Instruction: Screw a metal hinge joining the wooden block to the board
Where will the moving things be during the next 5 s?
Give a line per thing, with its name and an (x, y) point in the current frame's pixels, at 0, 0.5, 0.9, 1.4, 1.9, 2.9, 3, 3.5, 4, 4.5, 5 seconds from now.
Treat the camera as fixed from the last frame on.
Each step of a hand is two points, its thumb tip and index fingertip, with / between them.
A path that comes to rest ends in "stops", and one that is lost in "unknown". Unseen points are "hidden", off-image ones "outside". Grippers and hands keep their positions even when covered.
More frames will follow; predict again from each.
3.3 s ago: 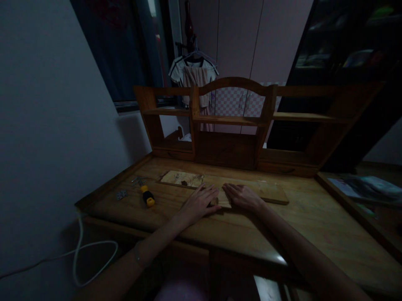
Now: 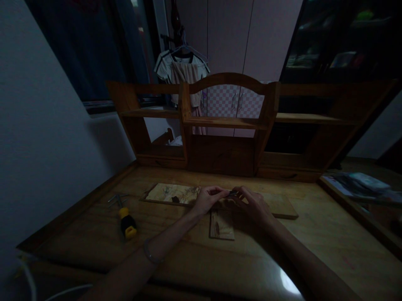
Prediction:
left hand: (229, 193)/(228, 193) (230, 197)/(231, 192) (231, 198)/(232, 192) (232, 199)/(233, 194) (229, 194)/(232, 201) (228, 197)/(233, 185) (228, 198)/(231, 184) (231, 199)/(232, 182) (230, 199)/(231, 183) (231, 202)/(231, 183) (229, 197)/(232, 186)

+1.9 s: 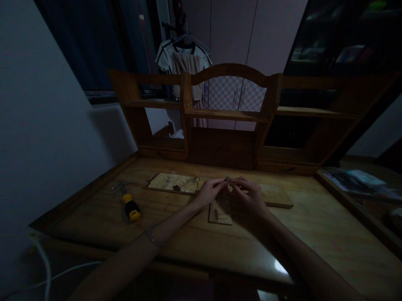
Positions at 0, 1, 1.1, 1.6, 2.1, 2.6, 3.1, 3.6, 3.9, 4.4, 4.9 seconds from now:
left hand: (229, 182)/(231, 189) (227, 186)/(232, 175) (227, 186)/(231, 173) (230, 188)/(231, 172) (229, 188)/(231, 173) (230, 190)/(231, 173) (228, 186)/(231, 176) (228, 182)/(226, 183) (227, 182)/(226, 183) (228, 186)/(227, 181) (228, 186)/(226, 181)

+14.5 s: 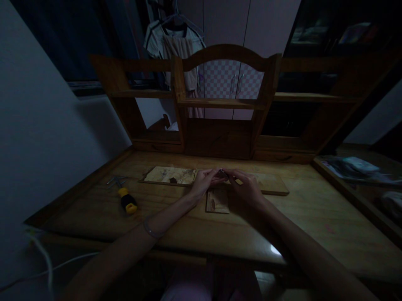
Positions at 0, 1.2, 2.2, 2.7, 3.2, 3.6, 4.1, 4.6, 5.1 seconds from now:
left hand: (219, 168)/(224, 171) (218, 170)/(222, 165) (219, 171)/(221, 167) (223, 175)/(222, 169) (225, 176)/(223, 169) (220, 170)/(221, 166) (224, 175)/(224, 164) stops
right hand: (231, 177)/(223, 171) (229, 177)/(222, 167) (227, 179)/(221, 168) (230, 175)/(224, 169) (231, 174)/(226, 172) (228, 177)/(222, 172) (230, 176)/(227, 175) (230, 175)/(227, 174) (230, 173)/(230, 180)

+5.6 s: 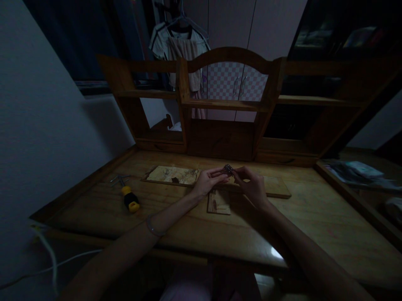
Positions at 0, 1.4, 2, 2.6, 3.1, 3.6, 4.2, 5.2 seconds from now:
small metal hinge: (228, 170) (226, 171) (222, 168) (215, 165) (220, 183) (218, 189) stops
left hand: (228, 176)/(228, 168) (225, 172)/(226, 170) (222, 168)/(223, 168) (215, 164)/(214, 164) (216, 179)/(219, 179) (220, 186)/(218, 184) (216, 184)/(218, 181) (192, 155)/(194, 155)
right hand: (234, 174)/(234, 175) (233, 176)/(228, 171) (232, 178)/(226, 171) (240, 175)/(234, 168) (210, 167)/(209, 166) (222, 185)/(221, 184) (224, 187)/(220, 187) (220, 190)/(217, 185)

